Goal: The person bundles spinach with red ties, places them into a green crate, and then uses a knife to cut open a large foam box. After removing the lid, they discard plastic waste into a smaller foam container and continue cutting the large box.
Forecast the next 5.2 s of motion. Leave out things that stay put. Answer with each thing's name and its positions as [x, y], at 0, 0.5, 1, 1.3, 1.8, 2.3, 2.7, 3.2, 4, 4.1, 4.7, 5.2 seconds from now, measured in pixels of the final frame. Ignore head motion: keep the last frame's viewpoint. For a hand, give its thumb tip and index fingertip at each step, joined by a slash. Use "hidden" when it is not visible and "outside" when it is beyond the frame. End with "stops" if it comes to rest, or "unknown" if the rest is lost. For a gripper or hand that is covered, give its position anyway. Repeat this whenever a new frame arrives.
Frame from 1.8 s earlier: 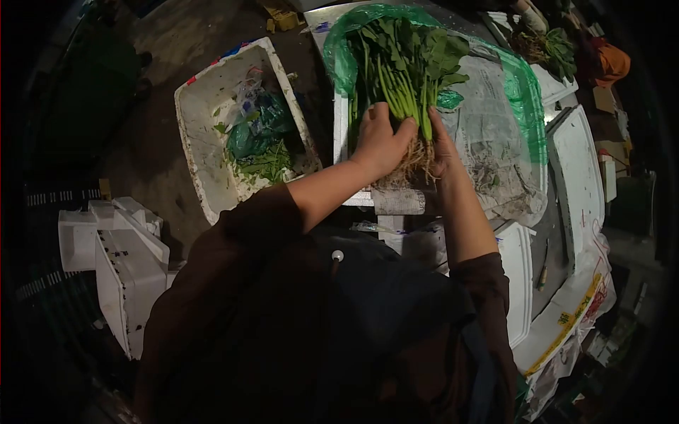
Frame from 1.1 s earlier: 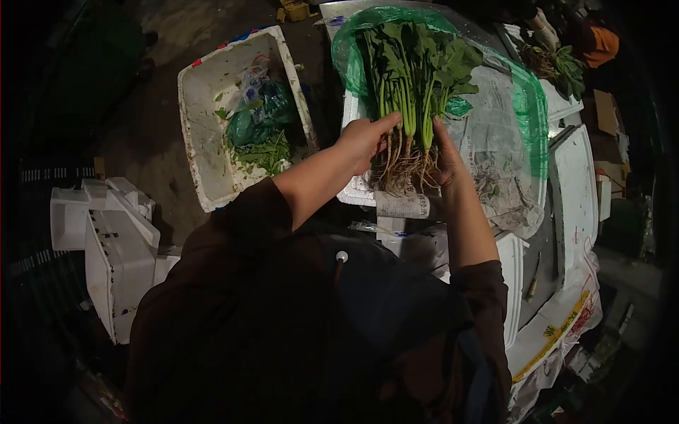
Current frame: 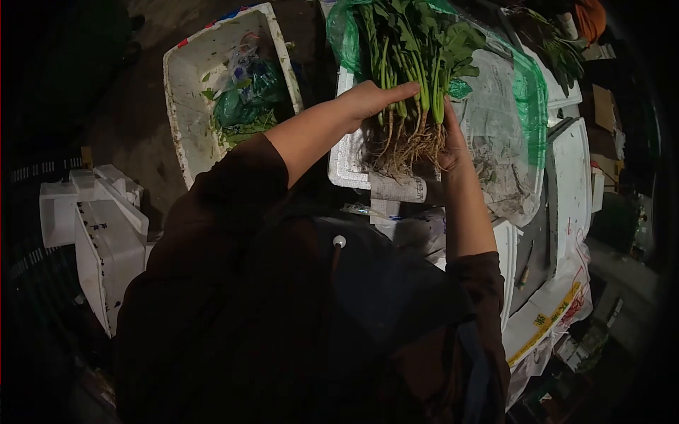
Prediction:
bunch of spinach with roots: [414, 74] [415, 72] [498, 118] [507, 225] [504, 303] [476, 290] [473, 283] stops
red tie: hidden hidden hidden hidden hidden hidden hidden hidden hidden hidden [562, 316] [508, 303]
left hand: [417, 89]/[398, 95] [432, 74]/[428, 98] [494, 168]/[492, 184] [502, 278]/[493, 284] [479, 355]/[476, 345] [470, 326]/[460, 313] [471, 316]/[458, 298] [473, 304]/[461, 278] [471, 306]/[466, 281] [470, 305]/[465, 281] [467, 300]/[463, 277] [470, 345]/[487, 331]
right hand: [446, 96]/[419, 95] [448, 84]/[424, 91] [514, 177]/[498, 167] [504, 286]/[498, 267] [476, 353]/[480, 336] [469, 330]/[456, 320] [465, 328]/[455, 340] [555, 328]/[558, 327] [561, 322]/[561, 316] [563, 322]/[562, 318] [562, 307]/[563, 305] [471, 341]/[475, 341]

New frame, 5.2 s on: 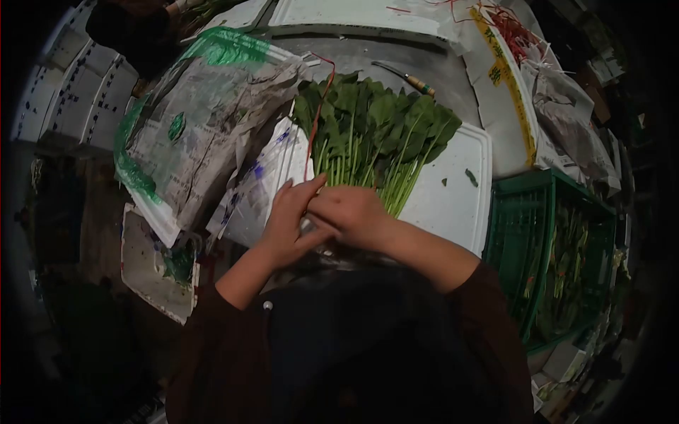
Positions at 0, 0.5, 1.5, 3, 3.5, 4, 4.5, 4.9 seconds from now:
bunch of spinach with roots: [369, 154] [369, 154] [367, 159] [378, 165] [386, 163] stops
red tie: [312, 138] [364, 160] [446, 201] [446, 201] [324, 180] [330, 170] [419, 198] [364, 180]
left hand: [326, 220]/[321, 186] [269, 153]/[271, 152] [346, 155]/[362, 173] [349, 172]/[330, 167] [301, 164]/[307, 160] [274, 150]/[285, 141] [312, 145]/[325, 155] [384, 191]/[390, 182]
right hand: [318, 216]/[319, 210] [547, 216]/[551, 208] [386, 160]/[350, 174] [395, 182]/[402, 198] [434, 206]/[436, 200] [441, 202]/[439, 206] [481, 205]/[477, 208] [360, 177]/[370, 168]

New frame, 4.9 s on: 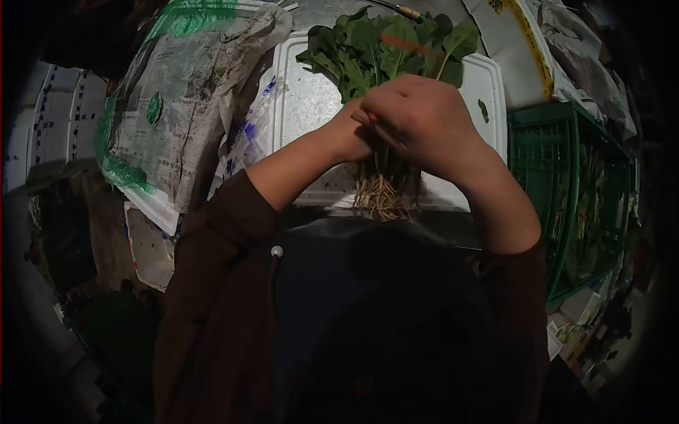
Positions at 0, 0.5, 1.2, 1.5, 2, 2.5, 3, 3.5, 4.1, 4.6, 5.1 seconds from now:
red tie: [372, 118] [396, 113] [402, 104] [411, 125] [398, 126] [400, 106] [414, 120] [419, 137] [417, 134] [403, 136] [391, 137]
left hand: [397, 128]/[402, 117] [394, 106]/[396, 127] [385, 120]/[400, 109] [374, 129]/[366, 124] [357, 96]/[352, 113] [388, 90]/[386, 99] [406, 133]/[397, 138] [411, 144]/[401, 142] [401, 145]/[398, 139] [395, 142]/[401, 132] [366, 131]/[352, 120]
right hand: [370, 113]/[381, 100] [408, 131]/[417, 127] [409, 104]/[409, 109] [425, 131]/[429, 127] [424, 97]/[420, 111] [394, 120]/[391, 116] [429, 105]/[421, 112] [444, 106]/[439, 114] [430, 133]/[420, 128] [411, 132]/[404, 129] [421, 148]/[427, 139]

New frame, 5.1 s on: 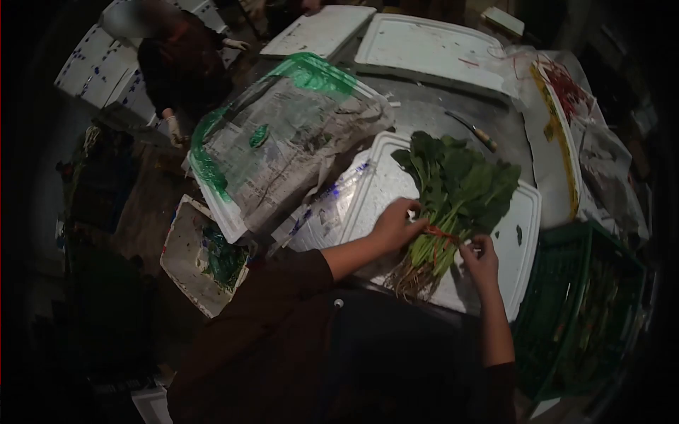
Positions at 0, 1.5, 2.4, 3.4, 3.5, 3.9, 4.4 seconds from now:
bunch of spinach with roots: [449, 208] [582, 261] [634, 304] [623, 298] [619, 296] [616, 285] hidden
red tie: [442, 234] [542, 340] [613, 330] hidden hidden hidden hidden
left hand: [427, 224]/[419, 213] [536, 339]/[547, 301] [569, 367]/[580, 350] [570, 365]/[577, 352] [569, 365]/[576, 352] [565, 368]/[570, 354] [555, 380]/[561, 369]
right hand: [462, 248]/[469, 243] [572, 360]/[559, 337] [622, 327]/[635, 320] [621, 302]/[632, 295] [615, 301]/[624, 293] [612, 296]/[621, 288] [626, 281]/[635, 263]

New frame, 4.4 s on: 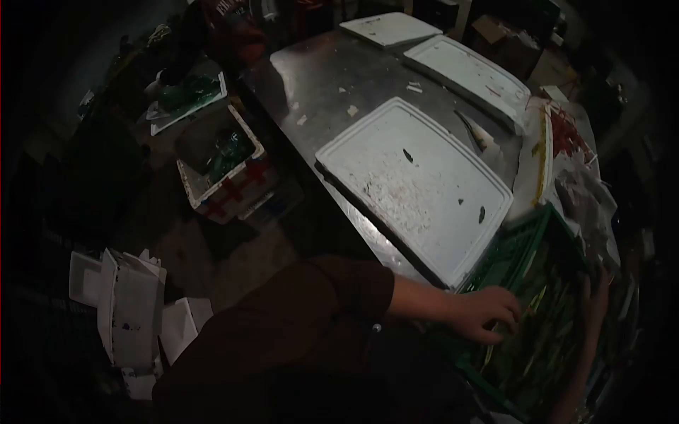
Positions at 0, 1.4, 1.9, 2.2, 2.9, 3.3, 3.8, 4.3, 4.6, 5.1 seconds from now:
white foam lid: [416, 191] [409, 184] [406, 184] [402, 183] [399, 181] [398, 179] [404, 182] [403, 180] [403, 178] [385, 172]
left hand: [491, 341]/[501, 331] [263, 206]/[270, 208] [309, 186]/[309, 170] [299, 192]/[301, 181] [273, 223]/[274, 222] [276, 224]/[277, 224] [277, 225]/[279, 224] [271, 203]/[273, 200] [274, 192]/[276, 189] [246, 208]/[248, 205]
right hand: [588, 277]/[601, 264] [391, 250]/[402, 245] [395, 248]/[402, 245] [397, 249]/[399, 246] [395, 250]/[398, 244] [394, 243]/[394, 242] [402, 252]/[399, 247] [402, 255]/[401, 255] [399, 254]/[400, 253] [381, 239]/[391, 233]

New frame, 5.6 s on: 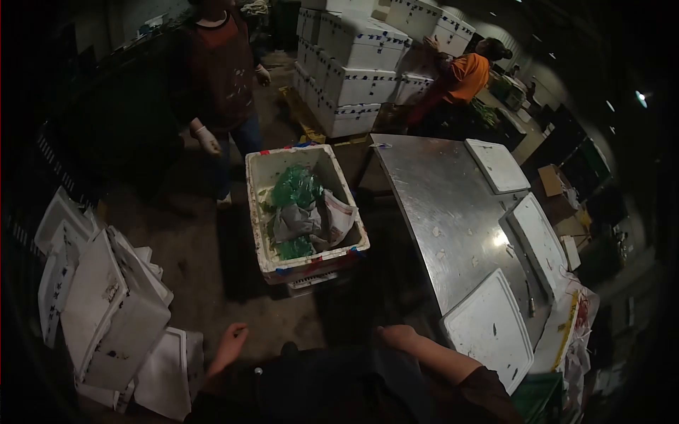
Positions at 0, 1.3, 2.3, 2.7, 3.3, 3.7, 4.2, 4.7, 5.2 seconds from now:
white foam lid: [489, 335] [489, 335] [489, 335] [504, 339] [495, 346] [494, 339] [496, 333] stops
left hand: [248, 331]/[247, 326] [285, 205]/[290, 188] [351, 311]/[357, 305] [393, 323]/[394, 315] [459, 309]/[466, 293] [461, 298]/[471, 287] stops
right hand: [383, 336]/[384, 335] [368, 309]/[368, 306] [403, 362]/[411, 359] [468, 351]/[477, 344] [476, 393]/[481, 391] [473, 391]/[479, 386] [498, 365]/[499, 368] stops

